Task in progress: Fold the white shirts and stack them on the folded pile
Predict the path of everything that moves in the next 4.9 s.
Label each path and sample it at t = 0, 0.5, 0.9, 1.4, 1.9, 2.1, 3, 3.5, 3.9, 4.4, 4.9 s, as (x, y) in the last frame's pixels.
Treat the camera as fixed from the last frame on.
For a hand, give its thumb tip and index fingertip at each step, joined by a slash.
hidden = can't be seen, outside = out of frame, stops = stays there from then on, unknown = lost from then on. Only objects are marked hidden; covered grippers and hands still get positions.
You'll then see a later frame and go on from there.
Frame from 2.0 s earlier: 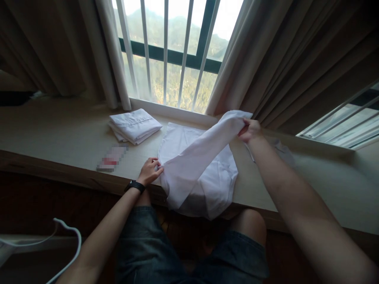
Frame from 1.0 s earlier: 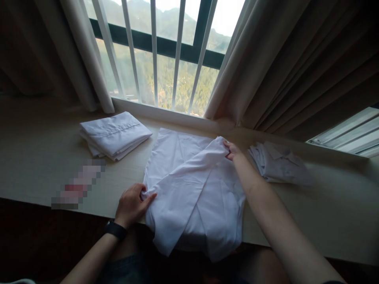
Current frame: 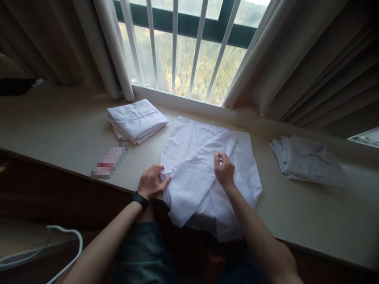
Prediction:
white long-sleeved shirt: (208, 174) (213, 182) (214, 184) (214, 184) (214, 182) (214, 183) (211, 186) (210, 185) (206, 181) (205, 181) (204, 185)
left hand: (170, 178)/(165, 171) (168, 178)/(167, 171) (171, 179)/(167, 174) (171, 180)/(167, 174) (169, 176)/(166, 167) (168, 181)/(161, 170) (168, 174)/(163, 176) (166, 198)/(160, 200) (166, 210)/(159, 211) (156, 214)/(159, 216) (152, 219)/(157, 217)
right hand: (215, 159)/(213, 160) (171, 228)/(179, 222) (173, 224)/(179, 223) (175, 223)/(178, 223) (172, 226)/(177, 219) (167, 226)/(172, 218) (175, 220)/(177, 234) (202, 170)/(198, 163) (198, 157)/(196, 155) (197, 154)/(197, 148) (196, 160)/(197, 153)

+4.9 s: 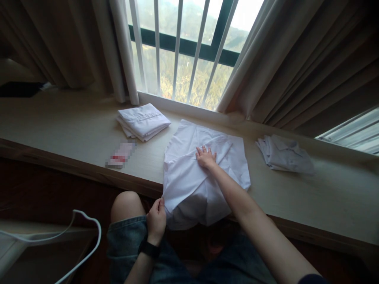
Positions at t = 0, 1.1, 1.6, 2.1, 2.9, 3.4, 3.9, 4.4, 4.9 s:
white long-sleeved shirt: (204, 172) (203, 168) (201, 172) (201, 169) (206, 172) (206, 168) (203, 166) (200, 166) (197, 165)
left hand: (162, 199)/(165, 200) (166, 201)/(166, 204) (168, 199)/(165, 201) (174, 201)/(167, 199) (176, 195)/(167, 183) (212, 178)/(213, 168) (208, 176)/(209, 166) stops
right hand: (196, 153)/(197, 148) (180, 150)/(179, 149) unknown

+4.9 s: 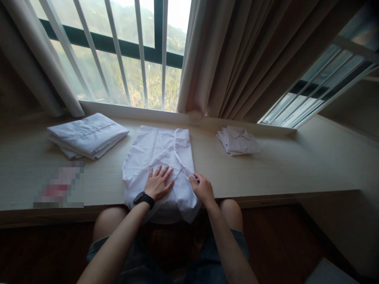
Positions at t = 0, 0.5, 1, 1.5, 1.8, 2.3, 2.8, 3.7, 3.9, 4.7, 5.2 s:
white long-sleeved shirt: (161, 174) (165, 174) (167, 178) (167, 173) (167, 174) (166, 182) (166, 180) (174, 177) (177, 177) (190, 180) (186, 174)
left hand: (174, 181)/(174, 169) (178, 177)/(192, 164) (196, 168)/(200, 169) (180, 169)/(183, 169) (198, 181)/(198, 171) (192, 181)/(193, 171) (180, 236)/(180, 226) (155, 186)/(148, 175) (158, 174)/(152, 165) (130, 200)/(120, 204) (133, 147)/(124, 145)
right hand: (191, 177)/(192, 174) (196, 208)/(201, 202) (201, 214)/(201, 214) (191, 233)/(189, 226) (206, 210)/(206, 209) (200, 215)/(202, 210) (180, 165)/(174, 159) (190, 161)/(186, 155) (195, 161)/(193, 155) (215, 170)/(216, 165) (217, 173)/(220, 169)

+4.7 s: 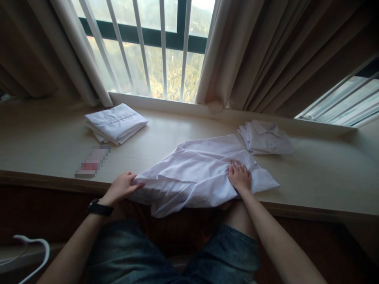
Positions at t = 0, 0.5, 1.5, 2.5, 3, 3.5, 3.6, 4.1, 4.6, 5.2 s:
white long-sleeved shirt: (201, 174) (198, 167) (189, 165) (181, 166) (182, 167) (182, 166) (182, 167) (182, 168) (182, 168) (189, 171)
left hand: (143, 184)/(135, 186) (149, 135)/(141, 133) (185, 169)/(188, 160) (189, 170)/(190, 163) (190, 171)/(192, 164) (189, 171)/(190, 164) (189, 171)/(190, 164) (189, 171)/(190, 163) (188, 170)/(188, 161) (176, 143)/(180, 143)
right hand: (230, 167)/(232, 161) (232, 171)/(237, 167) (239, 167)/(239, 160) (211, 142)/(208, 135) (222, 147)/(222, 143) (253, 154)/(248, 152) (258, 161)/(253, 158) (263, 177)/(256, 172) (253, 178)/(251, 171) (241, 179)/(238, 171)

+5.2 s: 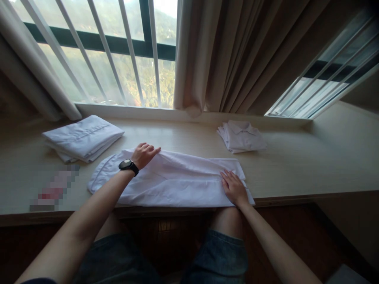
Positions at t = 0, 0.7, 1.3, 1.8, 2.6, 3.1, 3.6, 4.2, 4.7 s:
left hand: (155, 154)/(160, 152) (124, 154)/(124, 154) (155, 167)/(160, 163) (153, 167)/(157, 161) (165, 166)/(173, 160) (165, 163)/(169, 157) (168, 163)/(171, 156) (148, 164)/(152, 155) (139, 161)/(143, 157)
right hand: (224, 181)/(221, 173) (224, 182)/(222, 175) (225, 182)/(222, 174) (239, 158)/(240, 155) (225, 169)/(219, 166) (228, 161)/(225, 159) (171, 174)/(170, 166) (192, 170)/(191, 170) (193, 172)/(196, 173)

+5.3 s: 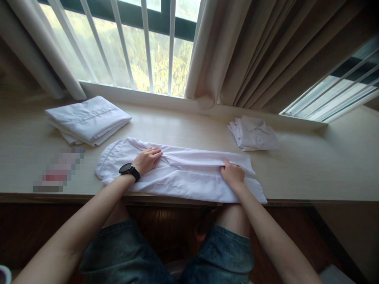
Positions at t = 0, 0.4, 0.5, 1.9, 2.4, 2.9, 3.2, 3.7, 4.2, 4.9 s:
white long-sleeved shirt: (181, 172) (182, 172) (182, 173) (185, 173) (173, 170) (174, 168) (176, 170) (182, 171) (174, 169) (172, 168)
left hand: (160, 158)/(165, 155) (159, 157)/(163, 153) (157, 158)/(161, 154) (137, 178)/(131, 177) (174, 180)/(178, 169) (171, 179)/(175, 166) (170, 178)/(172, 166) (165, 167)/(167, 157) (167, 169)/(169, 158) (169, 172)/(170, 160)
right hand: (224, 166)/(225, 164) (247, 173)/(248, 165) (237, 172)/(236, 164) (185, 169)/(187, 165) (223, 181)/(224, 174) (254, 170)/(255, 168) (225, 176)/(224, 167) (223, 177)/(221, 168) (256, 169)/(252, 165) (250, 168)/(249, 166)

